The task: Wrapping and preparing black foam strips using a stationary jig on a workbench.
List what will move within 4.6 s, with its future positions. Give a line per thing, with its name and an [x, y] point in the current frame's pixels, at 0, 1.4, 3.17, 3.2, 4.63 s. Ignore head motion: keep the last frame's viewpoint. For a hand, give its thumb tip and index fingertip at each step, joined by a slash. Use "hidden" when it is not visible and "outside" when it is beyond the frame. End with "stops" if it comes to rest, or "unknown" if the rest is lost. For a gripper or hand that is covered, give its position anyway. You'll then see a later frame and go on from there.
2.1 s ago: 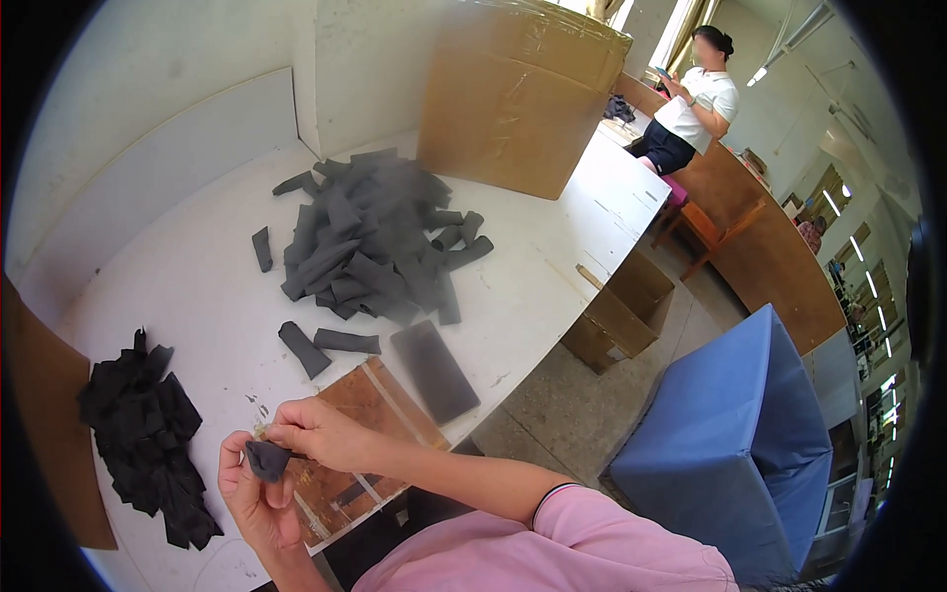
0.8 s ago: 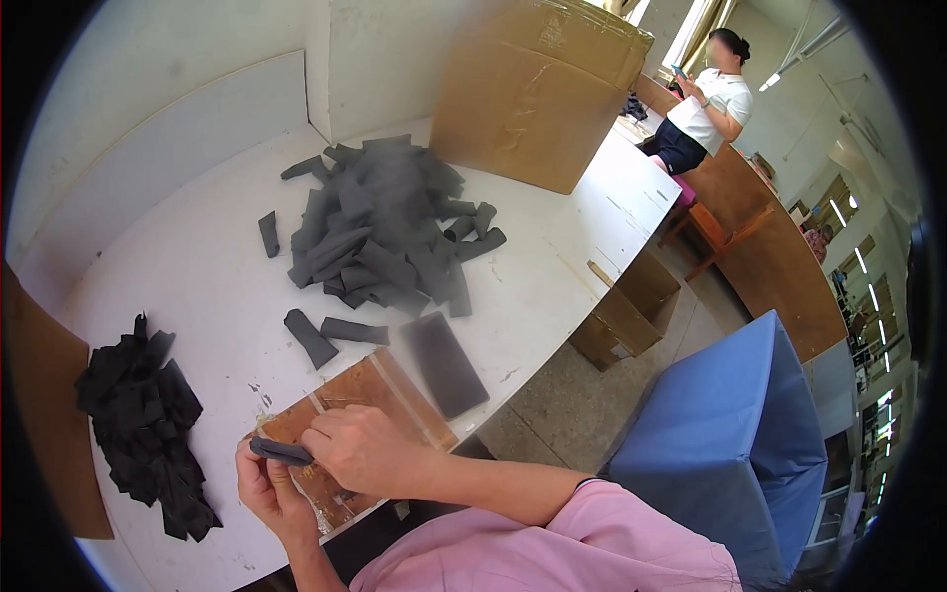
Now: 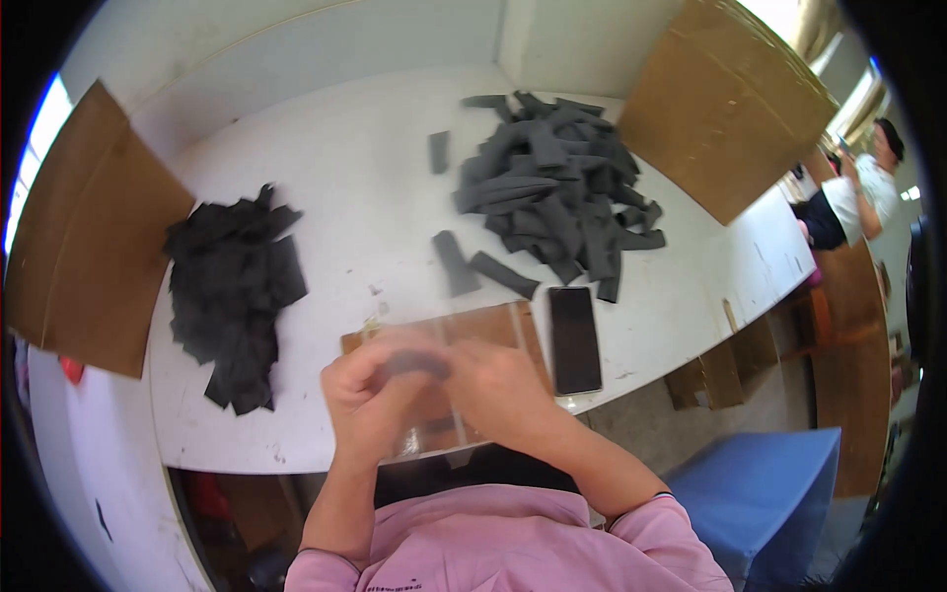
black fabric sleeve: [414, 364] [437, 349] hidden hidden hidden
black fabric sleeve: hidden hidden [314, 321] [314, 321] [323, 304]
left hand: [430, 374]/[430, 358] [446, 363]/[441, 357] [263, 377]/[255, 364] [272, 375]/[264, 360] [313, 353]/[309, 338]

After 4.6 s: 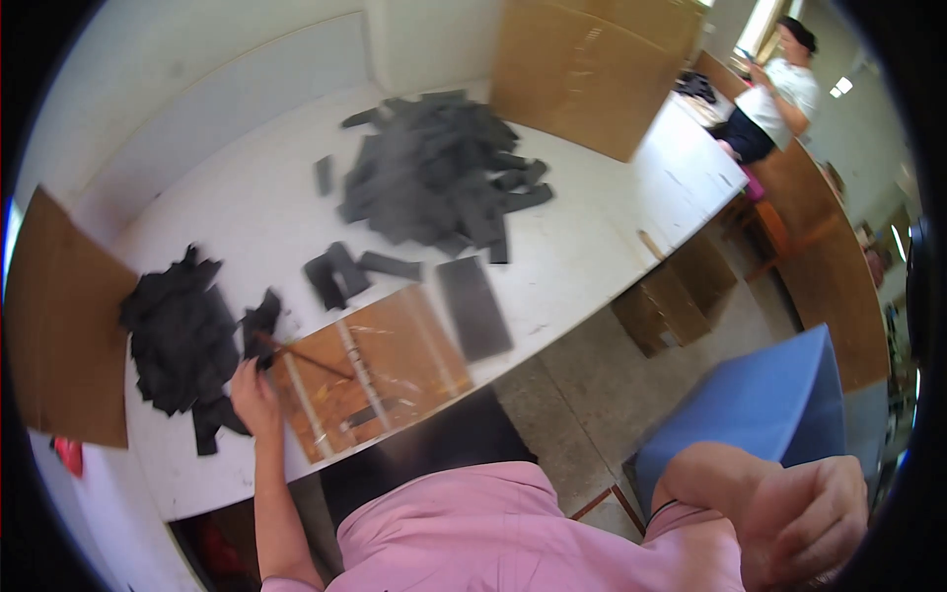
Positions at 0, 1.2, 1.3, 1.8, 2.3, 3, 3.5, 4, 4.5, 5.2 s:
black fabric sleeve: hidden [361, 396] [367, 398] [373, 401] [370, 400] [367, 400] [347, 396] [324, 396] [342, 409] [322, 389]
left hand: [263, 370]/[257, 356] [307, 433]/[327, 421] [321, 432]/[339, 420] [341, 434]/[347, 421] [338, 434]/[341, 422] [338, 434]/[341, 424] [342, 421]/[338, 416] [333, 405]/[323, 397] [336, 403]/[331, 390] [317, 395]/[310, 381]

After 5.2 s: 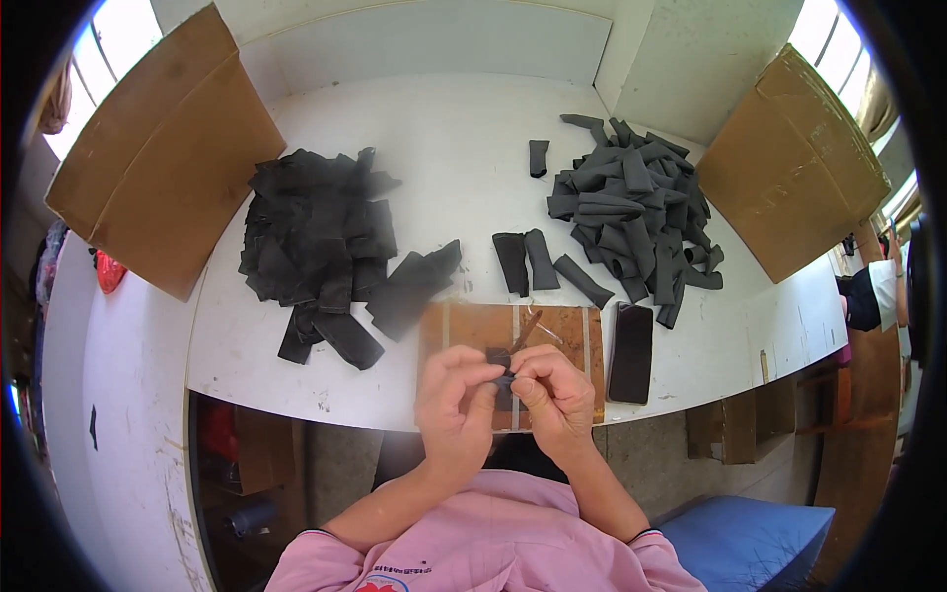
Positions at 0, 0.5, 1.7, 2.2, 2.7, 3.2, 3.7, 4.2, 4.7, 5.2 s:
black fabric sleeve: [502, 379] [517, 320] [513, 330] [536, 339] [501, 327] [511, 337] hidden hidden hidden hidden
black fabric sleeve: hidden hidden hidden hidden hidden hidden [411, 281] [462, 344] [454, 355] [447, 355]
black fabric sleeve: hidden hidden hidden hidden hidden hidden [411, 282] [443, 340] [442, 355] [436, 355]
left hand: [489, 381]/[493, 366] [496, 309]/[528, 287] [526, 334]/[524, 317] [549, 336]/[546, 328] [480, 316]/[494, 309] [485, 317]/[491, 314] [420, 302]/[405, 281] [439, 380]/[449, 363] [395, 367]/[398, 353] [406, 371]/[408, 369]
right hand: [515, 383]/[518, 382] [545, 299]/[542, 318] [514, 356]/[528, 347] [524, 357]/[524, 348] [517, 358]/[538, 352] [516, 359]/[531, 349] [568, 336]/[551, 355] [462, 361]/[455, 355] [464, 348]/[456, 335] [455, 348]/[446, 339]

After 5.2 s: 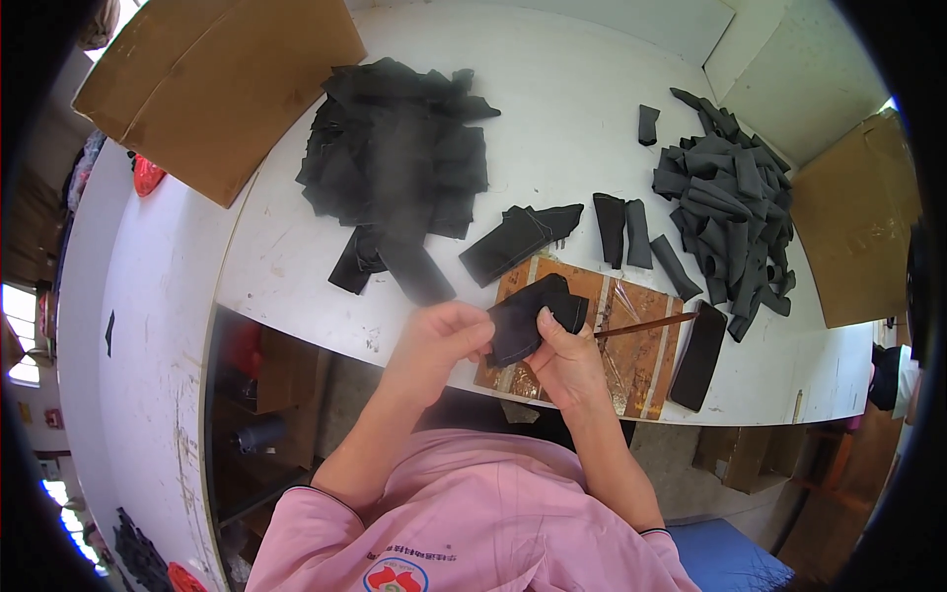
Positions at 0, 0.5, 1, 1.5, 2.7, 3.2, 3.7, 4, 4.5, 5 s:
black fabric sleeve: [536, 318] [506, 284] [530, 296] [539, 334] [565, 431] [637, 376] [636, 290] [625, 280] [633, 311] [630, 289]
black fabric sleeve: [521, 314] [488, 259] stops
left hand: [488, 328]/[490, 326] [492, 280]/[490, 281] [506, 315]/[504, 313] [520, 342]/[515, 339] [565, 436]/[588, 384] [625, 360]/[631, 341] [604, 269]/[626, 256] [591, 257]/[617, 239] [608, 303]/[615, 272] [619, 304]/[628, 271]
right hand: [545, 311]/[534, 298] [530, 294]/[567, 264] [527, 329]/[530, 315] [528, 357]/[533, 353] [590, 388]/[584, 399] [663, 364]/[661, 367] [665, 281]/[652, 307] [646, 273]/[638, 301] [643, 287]/[633, 308] [639, 285]/[625, 303]

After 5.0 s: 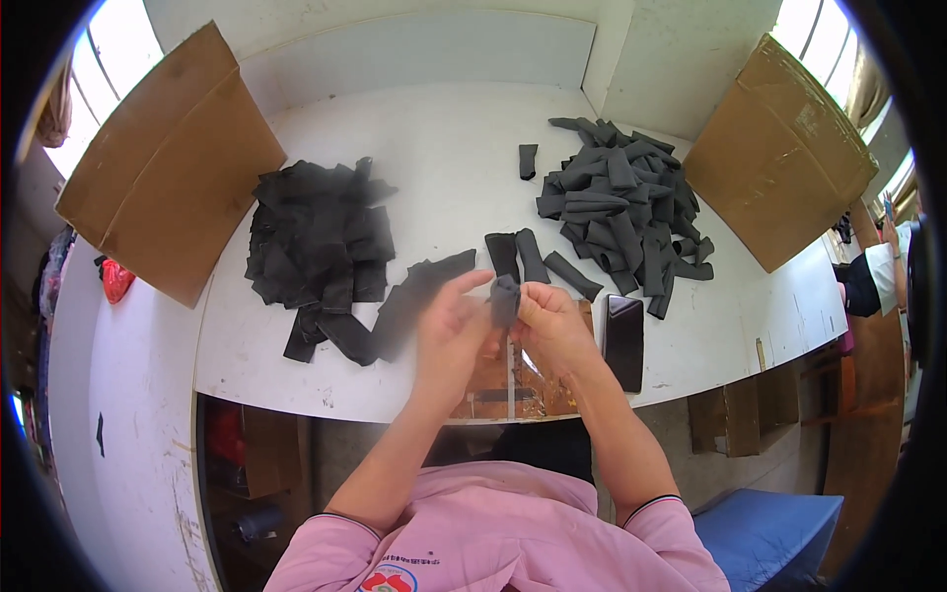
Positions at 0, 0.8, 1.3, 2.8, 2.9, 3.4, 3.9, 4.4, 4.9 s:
black fabric sleeve: [505, 300] [528, 294] [504, 305] [529, 329] [530, 330] [506, 326] [523, 314] stops
left hand: [493, 314]/[498, 287] [495, 302]/[498, 293] [486, 302]/[490, 297] [509, 322]/[513, 310] [508, 322]/[511, 311] [486, 326]/[484, 308] [507, 308]/[516, 297] [521, 325]/[522, 313] [534, 327]/[526, 319]
right hand: [514, 295]/[508, 313] [504, 324]/[516, 316] [491, 334]/[503, 324] [505, 342]/[511, 335] [505, 344]/[511, 337] [504, 350]/[516, 345] [504, 337]/[516, 325] [508, 340]/[519, 337] [504, 347]/[508, 344]

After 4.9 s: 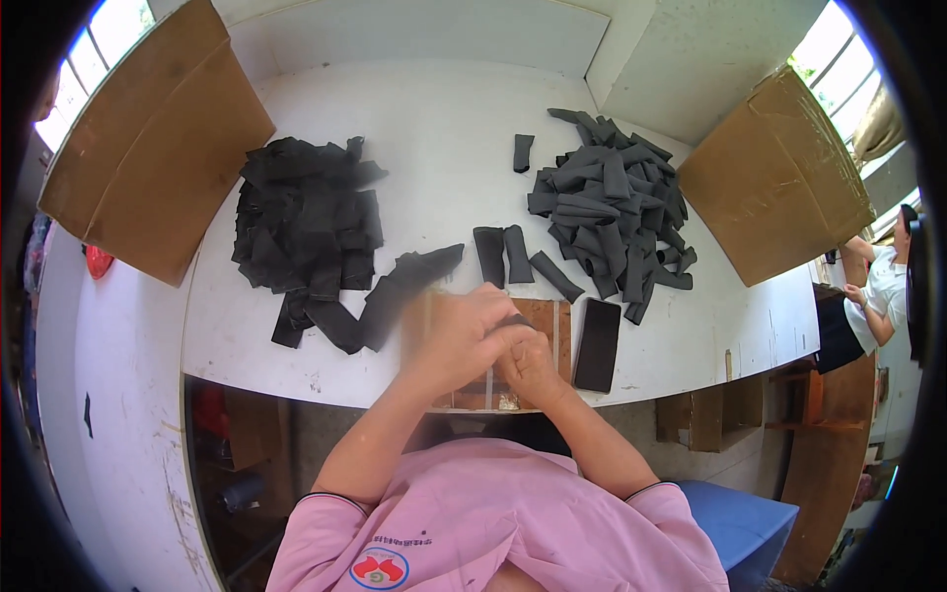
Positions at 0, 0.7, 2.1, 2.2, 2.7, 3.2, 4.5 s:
black fabric sleeve: [511, 323] [477, 328] hidden hidden hidden hidden hidden
black fabric sleeve: [428, 268] [428, 268] [434, 271] [434, 271] [426, 278] [476, 360] [483, 373]
left hand: [520, 336]/[513, 328] [441, 315]/[455, 313] [467, 275]/[456, 270] [469, 282]/[460, 275] [372, 284]/[359, 274] [424, 363]/[427, 341] [463, 366]/[465, 372]
right hand: [489, 347]/[493, 344] [487, 348]/[508, 344] [513, 375]/[511, 389] [510, 378]/[510, 390] [461, 406]/[466, 403] [466, 363]/[471, 355] [496, 374]/[498, 364]

